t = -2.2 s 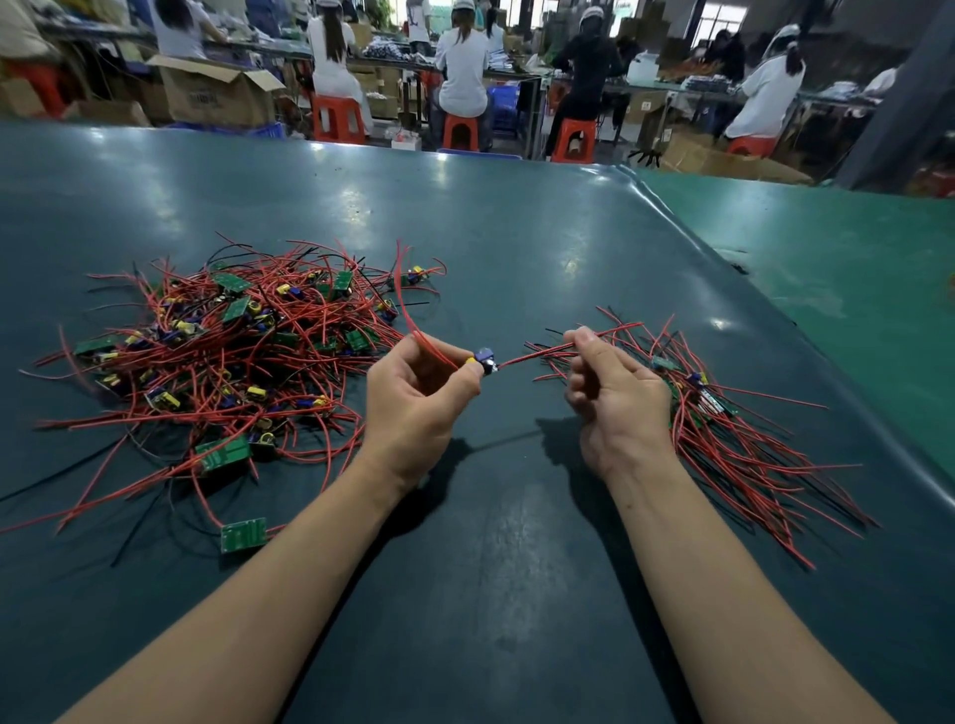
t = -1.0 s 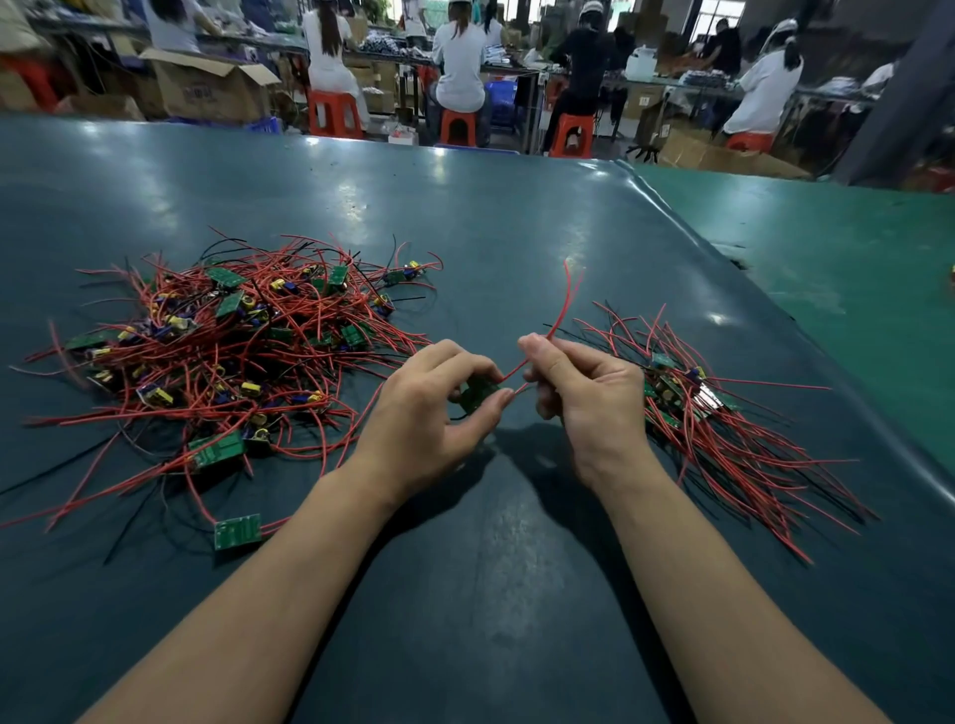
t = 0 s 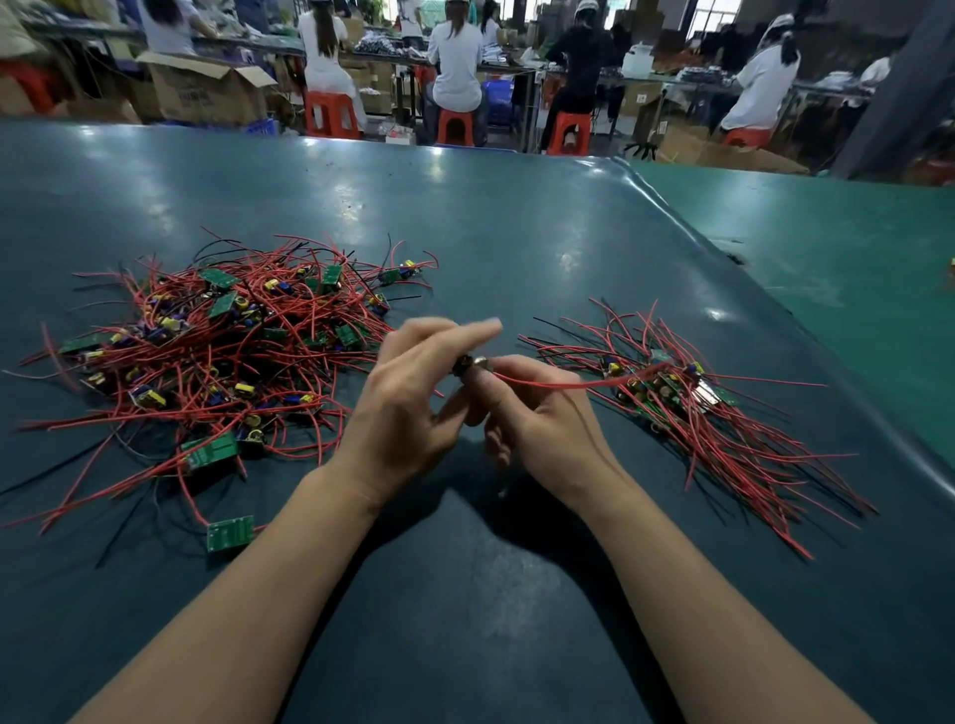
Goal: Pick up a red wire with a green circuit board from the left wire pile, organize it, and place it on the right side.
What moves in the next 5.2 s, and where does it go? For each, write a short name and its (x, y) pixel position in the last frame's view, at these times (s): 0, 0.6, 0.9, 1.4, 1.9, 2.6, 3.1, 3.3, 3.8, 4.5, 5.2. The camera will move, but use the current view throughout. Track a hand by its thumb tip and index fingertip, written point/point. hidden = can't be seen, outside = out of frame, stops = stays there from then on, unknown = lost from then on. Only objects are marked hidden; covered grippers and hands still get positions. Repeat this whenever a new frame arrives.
green circuit board with red wires: (469, 366) (679, 353) (679, 353) hidden hidden hidden hidden hidden hidden hidden hidden
green circuit board with red wires: hidden hidden hidden hidden (511, 369) (488, 349) (430, 328) (336, 284) stops
left hand: (479, 378)/(484, 317) (354, 365)/(323, 347) (332, 356)/(332, 343) (532, 394)/(551, 381) (514, 412)/(472, 434) (500, 370)/(489, 365) (412, 315)/(421, 326) (386, 322)/(356, 298) (360, 376)/(364, 355) (511, 385)/(524, 363) (518, 404)/(497, 359)
right hand: (478, 370)/(469, 381) (585, 328)/(559, 348) (562, 342)/(544, 355) (489, 421)/(465, 410) (586, 318)/(573, 315) (546, 340)/(545, 318) (522, 351)/(515, 337) (528, 351)/(520, 340) (533, 355)/(521, 340) (464, 412)/(463, 348) (567, 325)/(534, 334)

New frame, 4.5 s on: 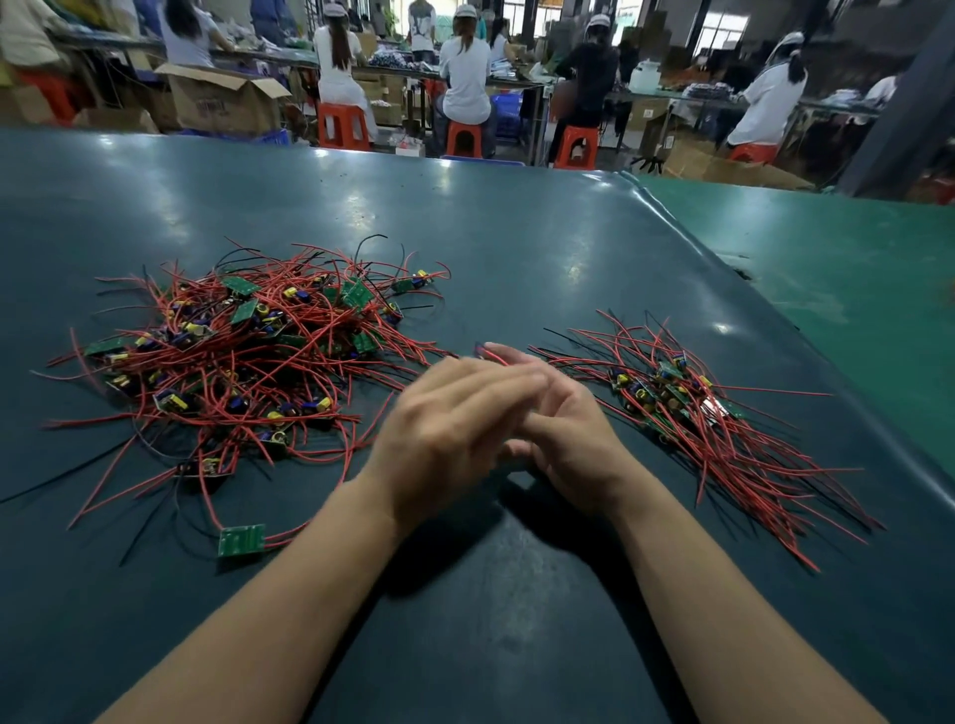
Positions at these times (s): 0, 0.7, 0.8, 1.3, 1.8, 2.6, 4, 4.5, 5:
green circuit board with red wires: hidden (509, 348) (505, 345) (491, 365) (506, 384) (510, 396) (504, 395) (503, 395) (456, 380)
left hand: (523, 395)/(536, 374) (529, 413)/(509, 369) (530, 412)/(500, 357) (489, 359)/(489, 344) (511, 396)/(514, 373) (505, 405)/(509, 388) (501, 401)/(501, 389) (495, 396)/(495, 386) (463, 343)/(488, 363)
right hand: (476, 419)/(476, 357) (578, 337)/(546, 345) (577, 339)/(548, 347) (535, 349)/(521, 348) (518, 364)/(515, 369) (597, 352)/(584, 355) (556, 351)/(544, 355) (641, 346)/(622, 359) (574, 346)/(552, 363)

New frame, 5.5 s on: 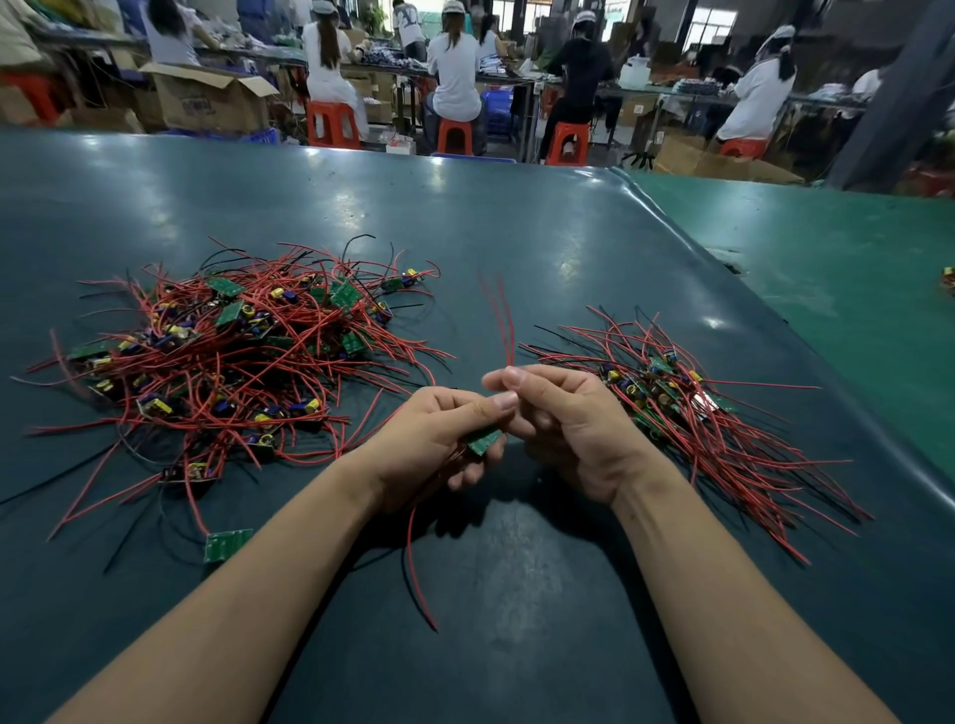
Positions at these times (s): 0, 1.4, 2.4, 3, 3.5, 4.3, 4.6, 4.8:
green circuit board with red wires: (485, 439) (478, 403) (680, 420) stops
green circuit board with red wires: hidden hidden hidden hidden (403, 392) (440, 351) (490, 400) (497, 402)
left hand: (515, 395)/(536, 431) (487, 364)/(521, 375) (405, 391)/(397, 365) (325, 392)/(303, 347) (391, 381)/(381, 316) (445, 364)/(440, 340) (480, 417)/(486, 381) (488, 399)/(473, 343)
right hand: (505, 372)/(486, 383) (511, 355)/(493, 394) (546, 340)/(527, 370) (533, 351)/(513, 391) (531, 352)/(511, 391) (506, 361)/(487, 396) (496, 376)/(487, 379) (496, 378)/(497, 382)

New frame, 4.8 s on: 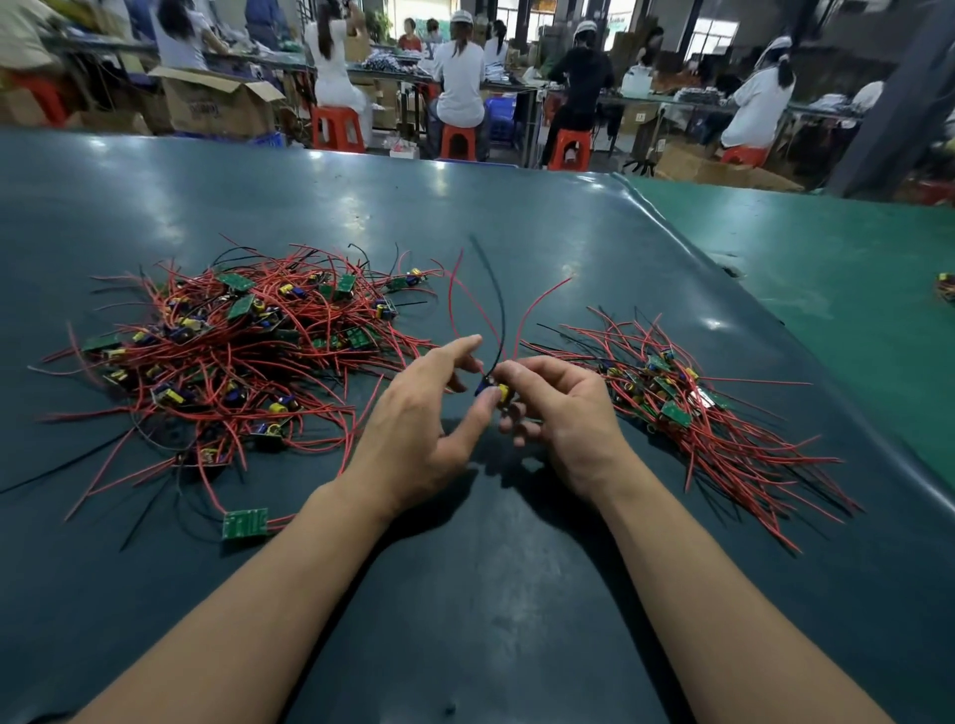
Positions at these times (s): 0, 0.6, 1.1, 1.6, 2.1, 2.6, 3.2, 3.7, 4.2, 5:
green circuit board with red wires: (498, 394) (485, 384) (472, 387) (463, 367) (433, 350) (489, 408) (489, 405) (485, 395) (476, 386) (480, 415)
left hand: (489, 390)/(476, 337) (453, 358)/(459, 367) (464, 372)/(469, 365) (453, 352)/(460, 357) (436, 334)/(448, 338) (493, 383)/(511, 402) (497, 384)/(506, 402) (489, 373)/(501, 390) (489, 367)/(499, 385) (490, 391)/(476, 406)
right hand: (497, 371)/(498, 374) (499, 365)/(509, 369) (490, 363)/(495, 360) (496, 362)/(514, 351) (517, 383)/(497, 348) (497, 366)/(471, 376) (534, 329)/(538, 349) (509, 345)/(535, 370) (589, 309)/(595, 341) (570, 323)/(560, 329)

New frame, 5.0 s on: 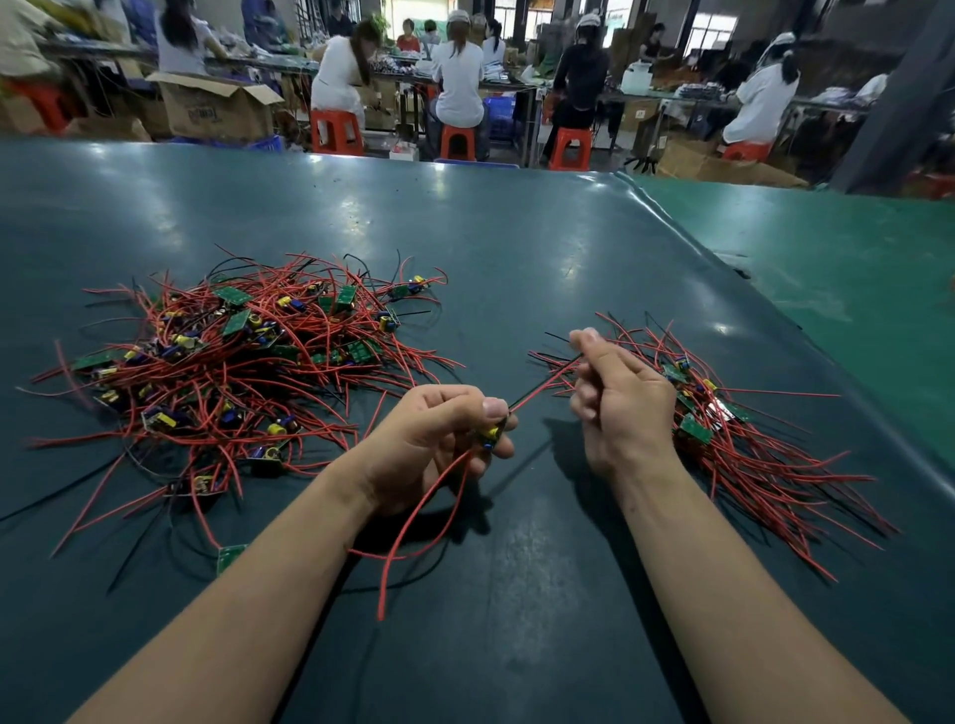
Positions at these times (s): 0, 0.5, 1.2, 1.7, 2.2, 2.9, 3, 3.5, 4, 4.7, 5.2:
green circuit board with red wires: (489, 433) (455, 344) (501, 376) (485, 376) (414, 334) (475, 391) (480, 394) (655, 379) stops
left hand: (501, 410)/(487, 428) (447, 349)/(465, 347) (495, 390)/(476, 389) (476, 379)/(444, 390) (395, 318)/(414, 345) (470, 359)/(472, 417) (474, 364)/(481, 421) (439, 368)/(427, 405) (340, 397)/(324, 395) (374, 391)/(332, 399) (455, 371)/(449, 336)
right hand: (583, 334)/(573, 341) (467, 398)/(465, 366) (519, 350)/(505, 357) (614, 335)/(594, 344) (517, 367)/(517, 370) (477, 412)/(476, 402) (477, 412)/(477, 401) (609, 346)/(584, 375) (571, 349)/(548, 385) (548, 354)/(527, 394) (511, 373)/(497, 396)

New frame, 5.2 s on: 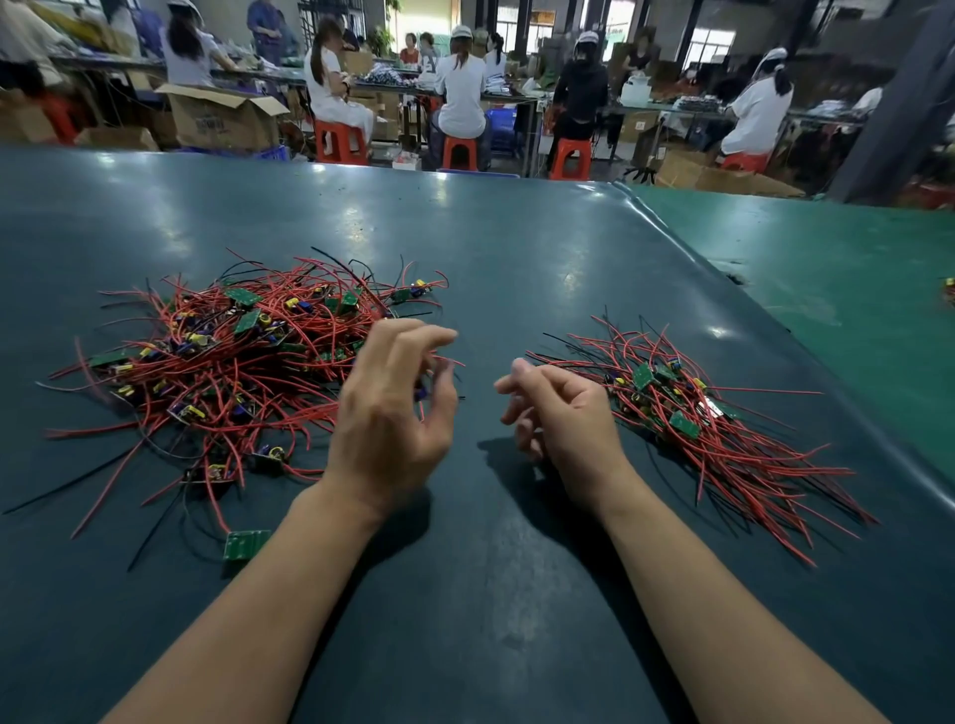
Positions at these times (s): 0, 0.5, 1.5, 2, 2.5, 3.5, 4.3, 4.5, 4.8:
green circuit board with red wires: (424, 385) (495, 408) (501, 398) (470, 372) (482, 391) (503, 388) (508, 413) stops
left hand: (455, 366)/(449, 334) (531, 421)/(509, 339) (497, 391)/(492, 409) (469, 368)/(468, 385) (479, 381)/(467, 408) (496, 387)/(496, 392) (527, 422)/(494, 435) (530, 422)/(497, 439) (525, 430)/(480, 442)
right hand: (508, 371)/(494, 392) (488, 394)/(482, 392) (548, 347)/(554, 358) (569, 337)/(556, 353) (566, 343)/(567, 352) (503, 371)/(504, 381) (513, 389)/(488, 410) (511, 383)/(490, 404) (545, 358)/(519, 372)

